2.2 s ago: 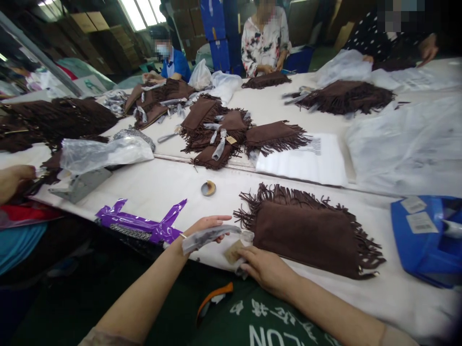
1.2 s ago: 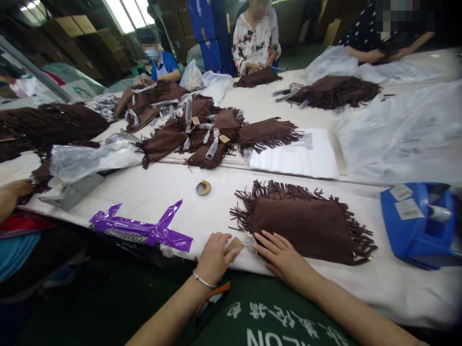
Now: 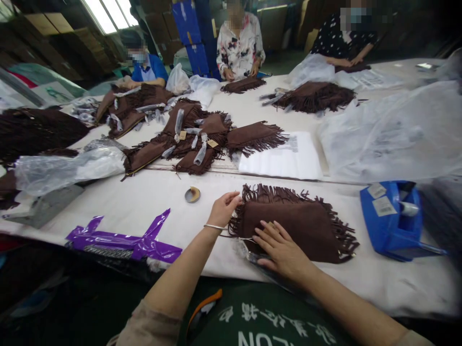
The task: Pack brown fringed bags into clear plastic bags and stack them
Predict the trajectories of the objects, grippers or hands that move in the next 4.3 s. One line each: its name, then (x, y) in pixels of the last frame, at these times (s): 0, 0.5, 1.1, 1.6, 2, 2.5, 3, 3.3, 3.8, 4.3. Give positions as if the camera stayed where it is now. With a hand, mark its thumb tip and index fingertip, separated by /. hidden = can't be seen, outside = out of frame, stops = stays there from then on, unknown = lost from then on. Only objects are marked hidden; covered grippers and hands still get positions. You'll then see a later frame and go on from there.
brown fringed bag with tag: (292, 228) (290, 228) (289, 229) (296, 230) (286, 227) (282, 225) (290, 228) (293, 228) (282, 230) (285, 233)
left hand: (241, 199)/(241, 196) (226, 246)/(235, 252) (241, 212)/(257, 216) (265, 230)/(262, 210) (277, 230)/(279, 211) (316, 258)/(333, 246) (314, 262)/(339, 259) (318, 268)/(336, 266) (233, 205)/(232, 204) (249, 190)/(254, 203)
right hand: (262, 261)/(252, 239) (274, 247)/(257, 234) (276, 255)/(257, 240) (267, 280)/(257, 250) (337, 248)/(334, 230) (379, 268)/(341, 267) (380, 228)/(340, 212) (394, 224)/(355, 206) (301, 244)/(295, 222) (331, 205)/(315, 215)

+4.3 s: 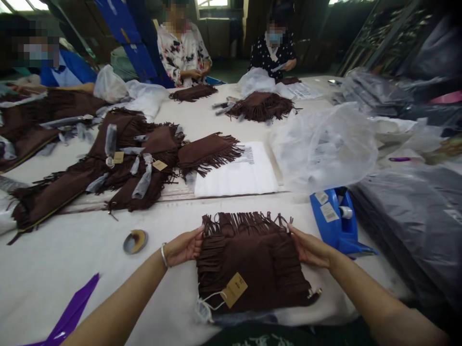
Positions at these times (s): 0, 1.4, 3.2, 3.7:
brown fringed bag with tag: (253, 266) (253, 272) (251, 242) (247, 238)
left hand: (205, 228)/(213, 241) (251, 317)/(259, 293) (227, 183)/(223, 186) (222, 173)/(224, 174)
right hand: (289, 226)/(277, 240) (290, 251)/(276, 235) (247, 236)/(239, 225) (246, 197)/(243, 209)

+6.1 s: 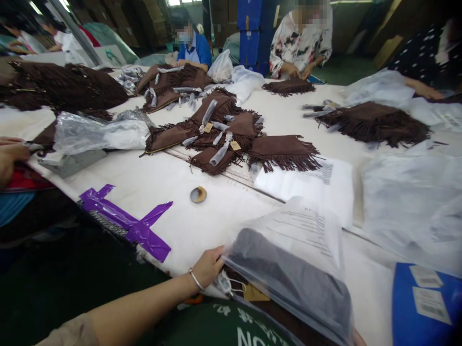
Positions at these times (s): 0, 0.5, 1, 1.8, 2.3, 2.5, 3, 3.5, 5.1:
brown fringed bag with tag: (289, 284) (282, 303) (280, 302) (284, 257) (284, 251) (281, 243) (292, 253) (283, 241) (278, 242)
clear plastic bag: (290, 264) (282, 287) (282, 293) (284, 262) (284, 255) (282, 250) (286, 266) (278, 251) (270, 255)
left hand: (231, 253)/(238, 255) (216, 293)/(222, 297) (218, 297)/(217, 306) (320, 333)/(337, 335) (320, 304)/(321, 298) (320, 291)/(318, 286) (239, 259)/(257, 248) (213, 243)/(231, 229) (316, 295)/(312, 285)

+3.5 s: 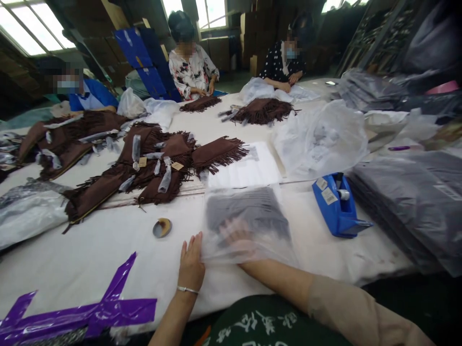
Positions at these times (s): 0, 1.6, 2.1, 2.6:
brown fringed bag with tag: (245, 217) (240, 220) (245, 222) (243, 229)
clear plastic bag: (247, 227) (243, 234) (245, 237) (242, 245)
left hand: (195, 261)/(203, 235) (283, 238)/(279, 234) unknown
right hand: (221, 242)/(219, 230) (298, 274)/(290, 255) (301, 278)/(293, 257) (300, 280)/(292, 258)

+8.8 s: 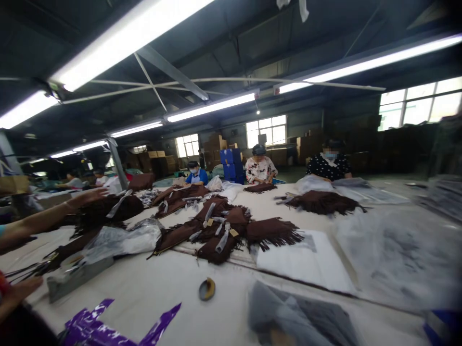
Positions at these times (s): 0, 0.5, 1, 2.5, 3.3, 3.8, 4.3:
brown fringed bag with tag: (300, 319) (300, 319) (300, 319) (300, 323) (304, 330) (304, 330) (314, 327)
clear plastic bag: (297, 319) outside outside outside outside outside (325, 339)

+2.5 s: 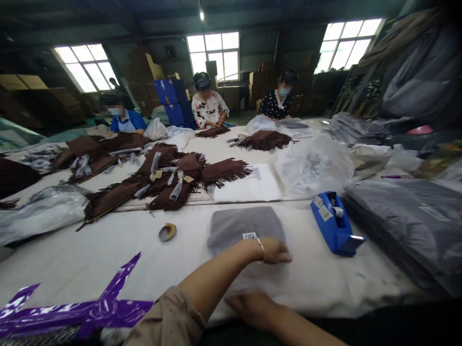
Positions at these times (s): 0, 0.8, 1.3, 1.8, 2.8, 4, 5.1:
brown fringed bag with tag: (247, 231) (249, 233) (249, 233) (257, 231) (258, 239) (254, 253) (253, 251)
clear plastic bag: (248, 250) (251, 252) (252, 252) (265, 236) (264, 263) (254, 260) (253, 255)
left hand: (292, 262)/(287, 258) (219, 310)/(229, 271) (280, 318)/(275, 264) (266, 232)/(268, 232) (234, 317)/(244, 322) (205, 263)/(204, 265) (247, 254)/(244, 256)
right hand: (229, 329)/(219, 311) (308, 300)/(287, 268) (295, 261)/(296, 246) (302, 218)/(296, 199) (316, 269)/(312, 247) (299, 263)/(302, 273) (283, 270)/(278, 248)

